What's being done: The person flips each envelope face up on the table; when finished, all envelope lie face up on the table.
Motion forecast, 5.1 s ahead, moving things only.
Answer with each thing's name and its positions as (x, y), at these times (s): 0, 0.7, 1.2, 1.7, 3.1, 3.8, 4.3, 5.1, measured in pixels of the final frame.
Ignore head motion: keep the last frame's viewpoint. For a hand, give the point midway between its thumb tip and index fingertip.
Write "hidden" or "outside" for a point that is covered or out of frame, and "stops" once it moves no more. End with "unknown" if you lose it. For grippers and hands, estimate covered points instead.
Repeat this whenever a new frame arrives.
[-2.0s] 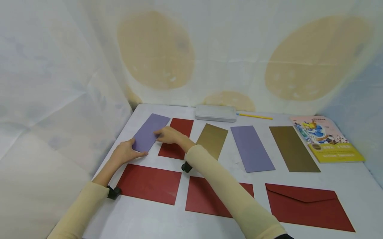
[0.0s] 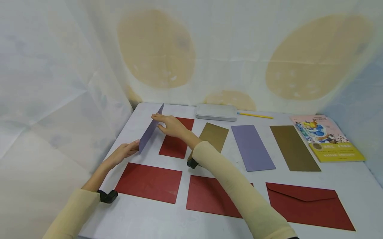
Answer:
purple envelope: (151, 129) (148, 129) (146, 129) (144, 128) (143, 134) stops
left hand: (141, 143) (143, 138) (141, 138) (136, 137) (130, 144) (131, 145) (150, 143) (170, 148)
right hand: (155, 121) (152, 120) (150, 120) (154, 124) (149, 148) (151, 145) (167, 132) (185, 124)

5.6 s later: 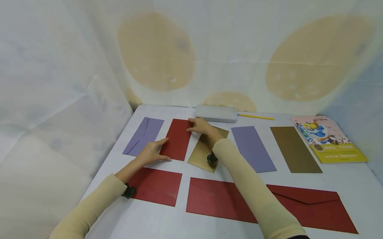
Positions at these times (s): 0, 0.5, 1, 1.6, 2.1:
right hand: (188, 125) (189, 124) (191, 120) (191, 118) (188, 115)

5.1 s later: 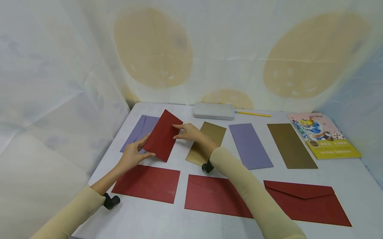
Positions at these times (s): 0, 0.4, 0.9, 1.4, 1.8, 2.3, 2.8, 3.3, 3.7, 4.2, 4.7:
red envelope: (163, 135) (166, 136) (169, 138) stops
left hand: (154, 144) (156, 146) (160, 150) (159, 150) (163, 155) (163, 155) (173, 154) (186, 156) (197, 158) (202, 157) (201, 156)
right hand: (174, 131) (177, 132) (179, 133) (181, 135) (181, 140) (180, 140) (190, 134) (202, 133) (213, 132) (221, 129) (220, 130)

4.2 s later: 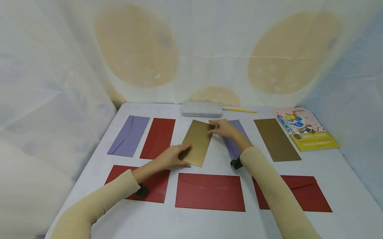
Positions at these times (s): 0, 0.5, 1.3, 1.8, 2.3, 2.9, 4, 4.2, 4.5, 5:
gold envelope: (196, 143) (196, 143) (195, 142) (195, 142) (197, 140) (198, 138) (192, 137) (191, 137) (190, 136) (186, 136)
left hand: (192, 155) (191, 154) (190, 154) (189, 155) (190, 155) (191, 155) (187, 148) (187, 147) (185, 147) (179, 146)
right hand: (209, 127) (209, 127) (209, 126) (211, 121) (212, 118) (210, 114) (199, 110) (198, 110) (199, 109) (201, 121)

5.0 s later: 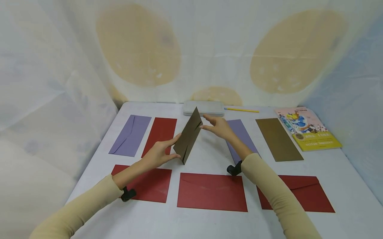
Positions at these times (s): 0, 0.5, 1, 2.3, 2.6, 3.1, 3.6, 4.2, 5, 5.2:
gold envelope: (188, 135) (187, 135) (191, 136) (193, 141) stops
left hand: (181, 146) (180, 144) (181, 145) (182, 152) (182, 152) (188, 157) (187, 157) (194, 155) (218, 156) (226, 157)
right hand: (203, 120) (200, 128) (201, 131) (203, 133) (204, 133) (205, 140) (202, 138) (207, 137) (226, 135) (232, 134)

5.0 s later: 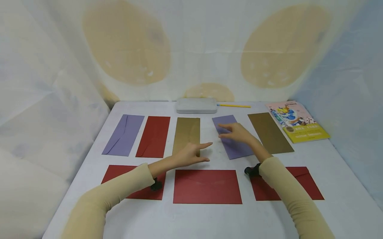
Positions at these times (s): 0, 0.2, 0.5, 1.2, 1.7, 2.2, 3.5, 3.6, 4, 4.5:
left hand: (212, 152) (219, 152) (229, 153) (235, 150) (231, 150) (226, 151) stops
right hand: (219, 131) (225, 130) (234, 128) (241, 127) (237, 121) (235, 119) (242, 114) (243, 114) (245, 113) (248, 111)

